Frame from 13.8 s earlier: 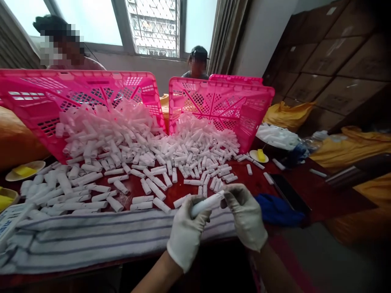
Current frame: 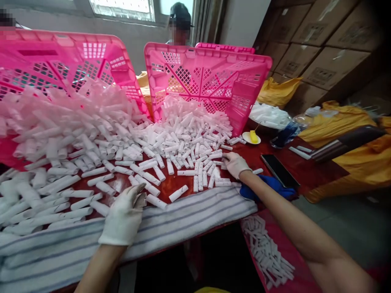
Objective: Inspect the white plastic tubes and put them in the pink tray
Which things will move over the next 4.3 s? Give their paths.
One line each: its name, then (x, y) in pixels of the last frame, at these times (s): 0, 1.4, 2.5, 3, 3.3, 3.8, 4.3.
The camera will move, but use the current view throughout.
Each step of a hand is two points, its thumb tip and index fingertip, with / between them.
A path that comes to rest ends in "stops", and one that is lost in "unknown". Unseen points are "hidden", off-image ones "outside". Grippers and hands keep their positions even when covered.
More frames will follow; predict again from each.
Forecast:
white plastic tube: hidden hidden hidden (187, 185) (200, 186) (206, 193) (204, 190)
left hand: (147, 193)/(147, 183) (209, 198)/(207, 195) (184, 194)/(179, 190) (187, 189)/(184, 182) (201, 193)/(196, 184) (206, 199)/(201, 190) (203, 197)/(196, 186)

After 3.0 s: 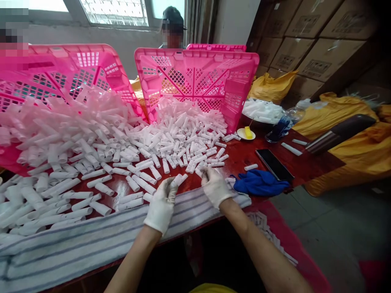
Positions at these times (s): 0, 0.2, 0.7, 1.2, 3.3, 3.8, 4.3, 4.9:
white plastic tube: (179, 181) (190, 181) (196, 188) (194, 185) hidden hidden hidden hidden
left hand: (179, 185)/(177, 179) (191, 188)/(189, 180) (196, 193)/(193, 185) (193, 192)/(187, 182) unknown
right hand: (204, 174)/(200, 171) (205, 163)/(202, 171) (200, 164)/(202, 176) (203, 172)/(204, 176) unknown

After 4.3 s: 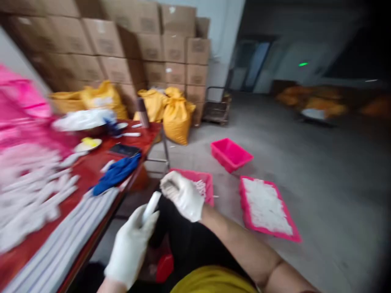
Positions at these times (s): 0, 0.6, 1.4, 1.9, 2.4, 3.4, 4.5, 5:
white plastic tube: (151, 208) outside hidden hidden hidden hidden hidden hidden
left hand: (153, 215)/(149, 209) outside outside outside unknown
right hand: (152, 192)/(152, 193) outside outside outside unknown

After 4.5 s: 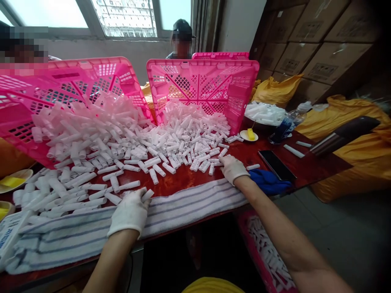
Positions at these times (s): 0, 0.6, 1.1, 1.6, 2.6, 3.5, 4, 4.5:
white plastic tube: (145, 197) (185, 185) (193, 183) (201, 189) hidden hidden hidden hidden
white plastic tube: (136, 192) (136, 192) (136, 192) (136, 192) hidden (192, 189) (199, 193) (198, 191)
left hand: (153, 194)/(148, 192) (190, 187)/(186, 180) (195, 184)/(192, 182) (195, 186)/(200, 199) unknown
right hand: (224, 166)/(223, 163) (197, 173)/(199, 179) (204, 176)/(205, 176) (209, 185)/(209, 182) (211, 169)/(213, 164) (206, 172)/(210, 176) (202, 174)/(206, 179) (199, 174)/(194, 179)

